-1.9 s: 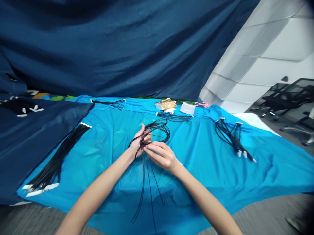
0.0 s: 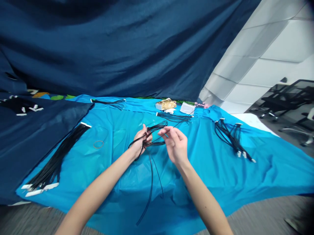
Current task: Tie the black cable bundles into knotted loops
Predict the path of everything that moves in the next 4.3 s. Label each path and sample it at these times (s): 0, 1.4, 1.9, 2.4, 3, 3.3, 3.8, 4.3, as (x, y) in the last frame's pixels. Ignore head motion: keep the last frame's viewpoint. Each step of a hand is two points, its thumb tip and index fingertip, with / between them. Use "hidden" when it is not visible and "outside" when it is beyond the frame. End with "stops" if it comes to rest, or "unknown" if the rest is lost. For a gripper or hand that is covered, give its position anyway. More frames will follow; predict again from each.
left hand: (146, 123)/(148, 135) (140, 124)/(146, 134) (140, 124)/(145, 134) (139, 124)/(145, 134) (139, 124)/(145, 134) (139, 124)/(145, 135) (144, 125)/(145, 136) (145, 124)/(148, 135)
right hand: (171, 129)/(163, 128) (154, 139)/(154, 141) (153, 139)/(152, 141) (153, 138)/(153, 141) (153, 138)/(153, 141) (153, 138)/(153, 141) (149, 138)/(148, 138) (154, 151)/(146, 150)

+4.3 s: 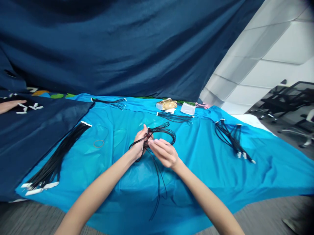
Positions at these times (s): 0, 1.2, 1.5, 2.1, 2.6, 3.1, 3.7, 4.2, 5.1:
right hand: (155, 151)/(147, 150) (151, 149)/(148, 148) (151, 148)/(149, 147) (192, 131)/(194, 122) (152, 138)/(151, 140) (151, 137)/(150, 140) (150, 137)/(149, 141) (158, 154)/(152, 149) (172, 134)/(170, 127)

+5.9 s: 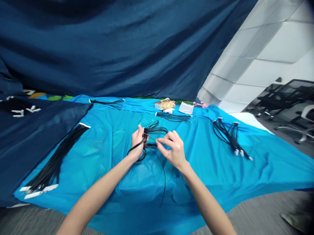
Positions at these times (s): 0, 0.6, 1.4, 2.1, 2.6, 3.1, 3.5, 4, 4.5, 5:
right hand: (158, 141)/(157, 142) (158, 140)/(157, 142) (158, 138)/(157, 142) (158, 138)/(157, 142) (157, 138)/(156, 141) (151, 140)/(149, 140) (154, 153)/(146, 149) (182, 128)/(178, 120) (156, 140)/(155, 142) (156, 139)/(155, 142)

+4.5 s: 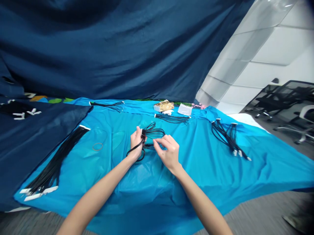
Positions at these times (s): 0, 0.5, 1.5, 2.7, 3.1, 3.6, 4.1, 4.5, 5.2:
left hand: (138, 127)/(144, 137) (138, 127)/(144, 137) (138, 127)/(145, 137) (144, 128)/(144, 138) (146, 129)/(146, 138) (144, 128)/(145, 139) stops
right hand: (155, 141)/(154, 143) (155, 140)/(154, 143) (153, 143)/(151, 142) (149, 141)/(147, 140) stops

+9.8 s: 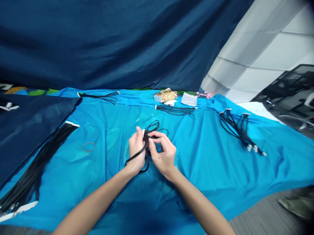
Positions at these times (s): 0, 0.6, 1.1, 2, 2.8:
black cable bundle with white connector: (148, 139) (148, 138) (148, 138) (152, 142) (247, 162)
left hand: (142, 126)/(144, 139) (141, 127)/(145, 139) (141, 127)/(145, 139) (152, 128)/(152, 138) (209, 181)/(218, 162)
right hand: (152, 141)/(150, 143) (152, 141)/(150, 143) (152, 141)/(149, 143) (158, 136)/(155, 131) outside/(304, 137)

